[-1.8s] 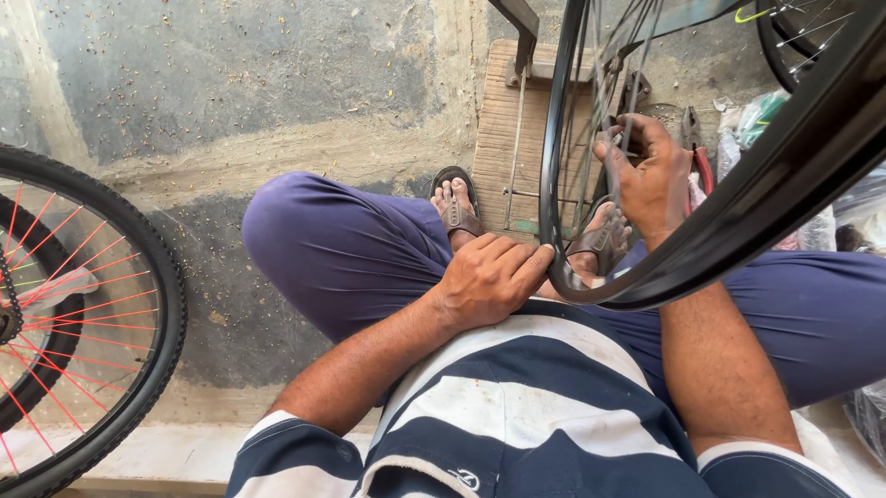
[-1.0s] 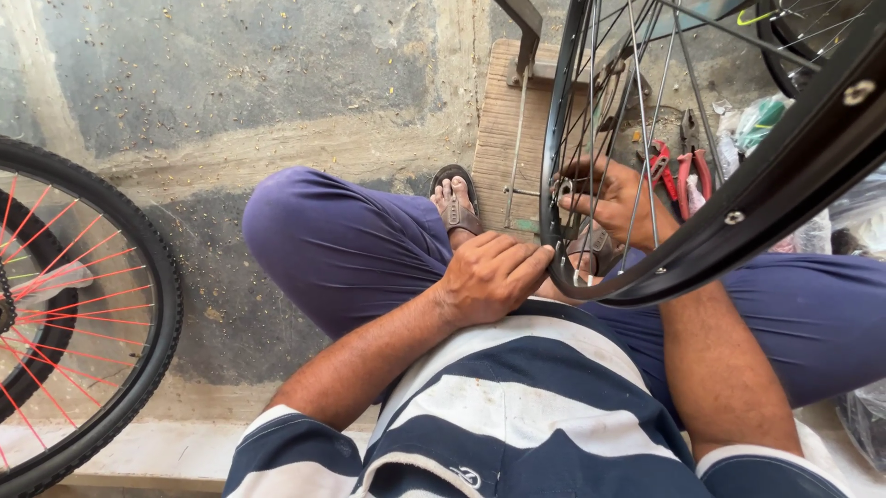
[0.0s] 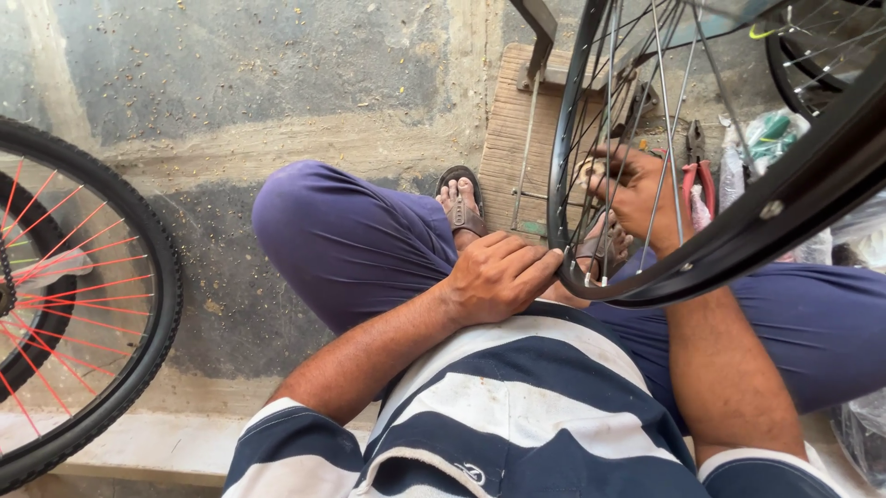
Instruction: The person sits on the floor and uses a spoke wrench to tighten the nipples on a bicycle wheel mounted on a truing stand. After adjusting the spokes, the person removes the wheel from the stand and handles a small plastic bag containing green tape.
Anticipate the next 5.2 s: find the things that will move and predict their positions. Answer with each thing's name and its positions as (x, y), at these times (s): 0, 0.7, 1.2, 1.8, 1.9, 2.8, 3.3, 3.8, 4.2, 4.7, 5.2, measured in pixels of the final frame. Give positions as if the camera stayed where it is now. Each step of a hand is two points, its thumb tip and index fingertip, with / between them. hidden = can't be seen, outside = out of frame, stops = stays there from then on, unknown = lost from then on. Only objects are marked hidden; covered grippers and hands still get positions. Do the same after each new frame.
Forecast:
black spoked bicycle wheel without tire: (699, 118) (705, 124) (705, 122) (697, 126) (696, 128) (736, 135) (705, 110) stops
small round metal spoke wrench: (591, 172) (562, 187) (592, 165) (612, 148) (612, 149) (631, 143) (642, 140) (635, 150) (625, 162) hidden hidden
left hand: (551, 276)/(558, 249) (562, 288)/(563, 258) (600, 328)/(588, 273) (549, 270)/(555, 245) (549, 271)/(555, 245) (719, 114)/(734, 23) (506, 152)/(497, 151) (510, 159)/(499, 150) (513, 160)/(501, 151) (514, 176)/(510, 158) (521, 159)/(509, 152)
right hand: (588, 178)/(590, 155) (555, 197)/(557, 179) (594, 172)/(588, 155) (620, 154)/(620, 135) (618, 153)/(620, 132) (638, 146)/(642, 125) (649, 148)/(653, 127) (642, 153)/(642, 130) (635, 157)/(632, 136) (591, 192)/(588, 172) (603, 148)/(603, 121)

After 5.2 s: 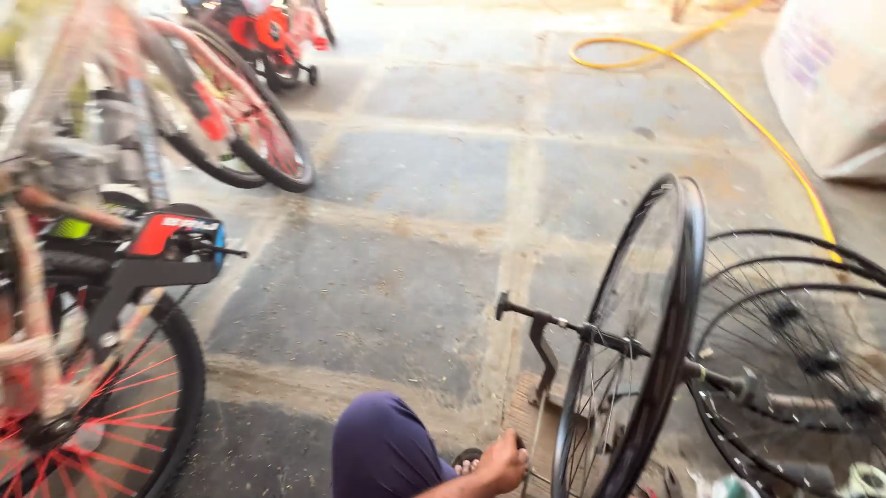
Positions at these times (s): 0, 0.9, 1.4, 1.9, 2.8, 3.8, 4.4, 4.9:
black spoked bicycle wheel without tire: (630, 346) (630, 346) (623, 385) (654, 421) (645, 350) (640, 322) stops
metal truing stand with wooden base: (547, 408) (547, 408) (547, 408) (547, 408) (547, 408) (554, 401) (554, 410) (593, 425)
left hand: (530, 446)/(521, 440) (532, 446)/(525, 440) (607, 347)/(616, 321) (508, 434)/(510, 441) outside/(598, 404) (540, 299)/(525, 293) (544, 306)/(521, 299) (534, 302)/(512, 296)
right hand: (593, 459)/(592, 438) (582, 488)/(571, 477) (567, 494)/(581, 459) outside/(587, 464) outside/(582, 476) (696, 341)/(712, 351) (697, 356)/(723, 349) (686, 348)/(709, 356)

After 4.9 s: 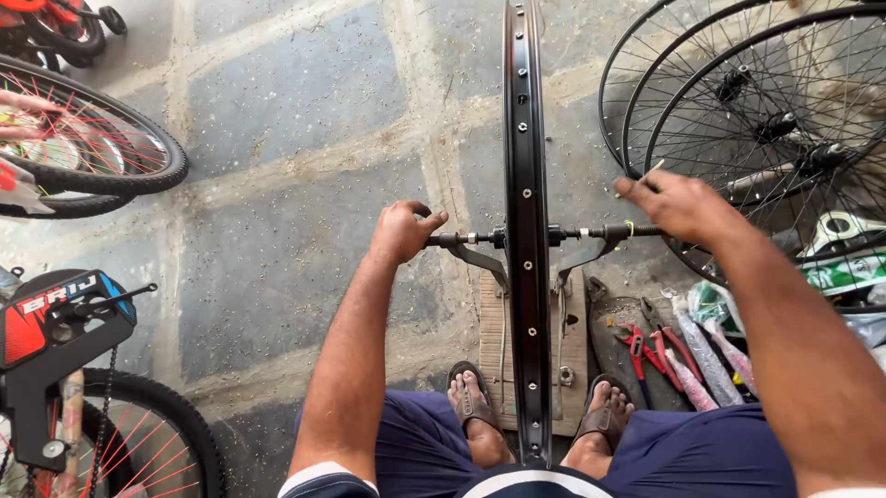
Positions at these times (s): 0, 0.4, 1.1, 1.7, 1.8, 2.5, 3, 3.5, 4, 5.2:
black spoked bicycle wheel without tire: (527, 235) (527, 235) (527, 235) (527, 235) (527, 235) (527, 235) (521, 237) (529, 251) (532, 246) outside
metal truing stand with wooden base: (554, 304) (555, 296) (557, 295) (552, 297) (554, 292) (550, 299) (559, 299) (557, 298) (549, 294) (531, 300)
left hand: (445, 215)/(425, 215) (443, 210)/(422, 212) (442, 211)/(422, 214) (441, 211)/(422, 216) (446, 210)/(425, 212) (458, 198)/(429, 186) (513, 153)/(521, 158) (512, 151)/(514, 145) (511, 138)/(512, 122) (575, 421)/(561, 351)
right hand: (614, 201)/(645, 192) (615, 210)/(642, 200) (617, 210)/(644, 197) (619, 218)/(648, 180) (629, 210)/(653, 181) (680, 226)/(665, 212) (672, 237)/(659, 213) (686, 215)/(668, 206) (693, 215)/(684, 191) (778, 409)/(795, 346)

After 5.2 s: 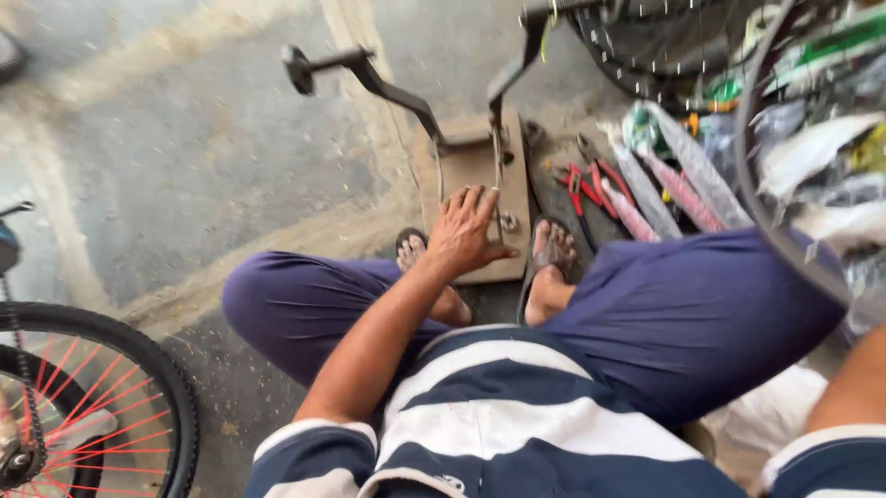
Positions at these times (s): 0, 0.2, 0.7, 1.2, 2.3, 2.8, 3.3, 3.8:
black spoked bicycle wheel without tire: (828, 145) (828, 151) (735, 94) (709, 98) (847, 50) stops
small round metal spoke wrench: (508, 221) (508, 221) (508, 221) (508, 221) (552, 46) hidden hidden hidden
left hand: (517, 247)/(497, 181) (515, 250)/(493, 193) (514, 255)/(493, 194) (464, 222)/(446, 198) (441, 236)/(431, 225) (441, 243)/(432, 230) (455, 246)/(448, 233) (397, 261)/(382, 240)
right hand: (700, 165)/(719, 104) (686, 181)/(704, 139) (704, 141)/(730, 115) (700, 96)/(725, 69) (550, 62)/(557, 40) (582, 119)/(591, 103) (669, 298)/(681, 291) (601, 323)/(606, 309)

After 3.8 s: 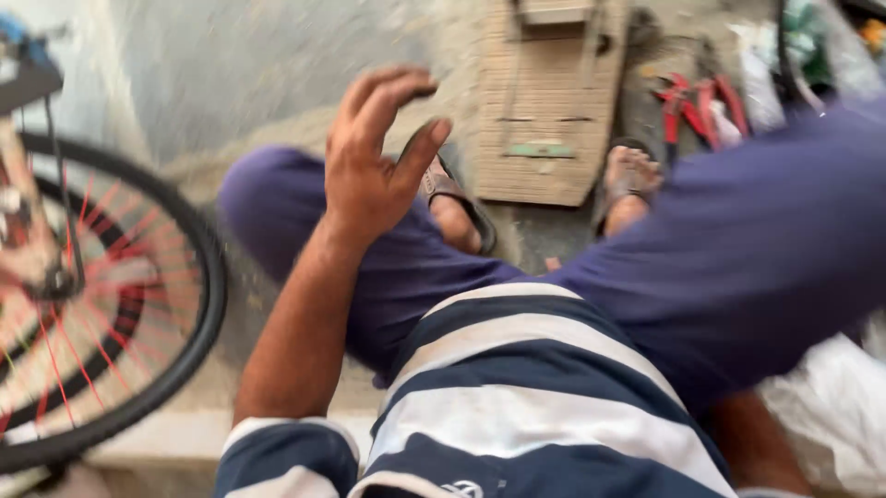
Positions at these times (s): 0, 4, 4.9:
left hand: (437, 131)/(423, 97) (437, 295)/(436, 303) (525, 34)/outside
right hand: (657, 277)/(668, 263) (835, 157)/outside (673, 105)/(670, 72)

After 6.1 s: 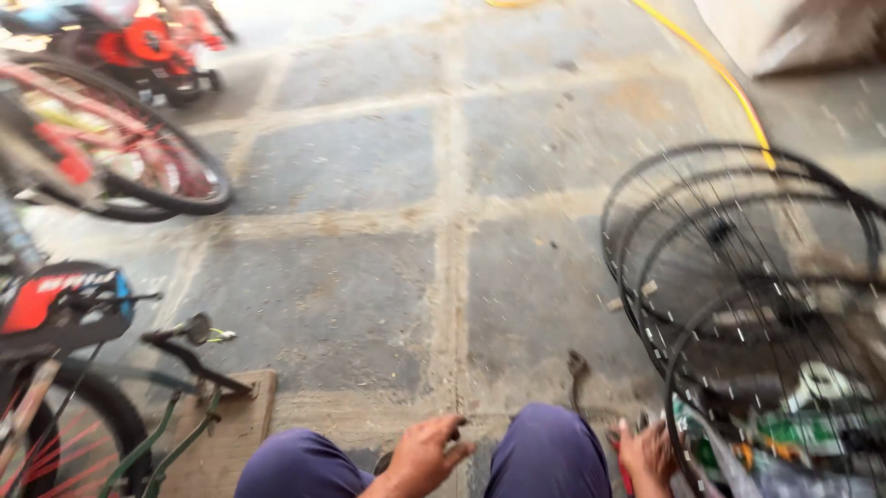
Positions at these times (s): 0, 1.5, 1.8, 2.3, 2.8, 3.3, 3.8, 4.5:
small plastic bag with green tape: hidden (491, 420) (485, 421) (483, 465) (480, 463) (476, 452) (480, 452) (488, 463)
left hand: (472, 447)/(462, 422) (474, 410)/(476, 406) (469, 417)/(473, 421) (481, 464)/(490, 427) (477, 445)/(479, 432) (468, 434)/(465, 416) (476, 449)/(475, 434) (476, 472)/(478, 462)
right hand: (613, 399)/(676, 393) (516, 441)/(499, 422) (500, 453)/(509, 419) (502, 453)/(512, 434) (496, 451)/(497, 436) (483, 455)/(490, 442) (486, 452)/(485, 442) (495, 452)/(495, 438)

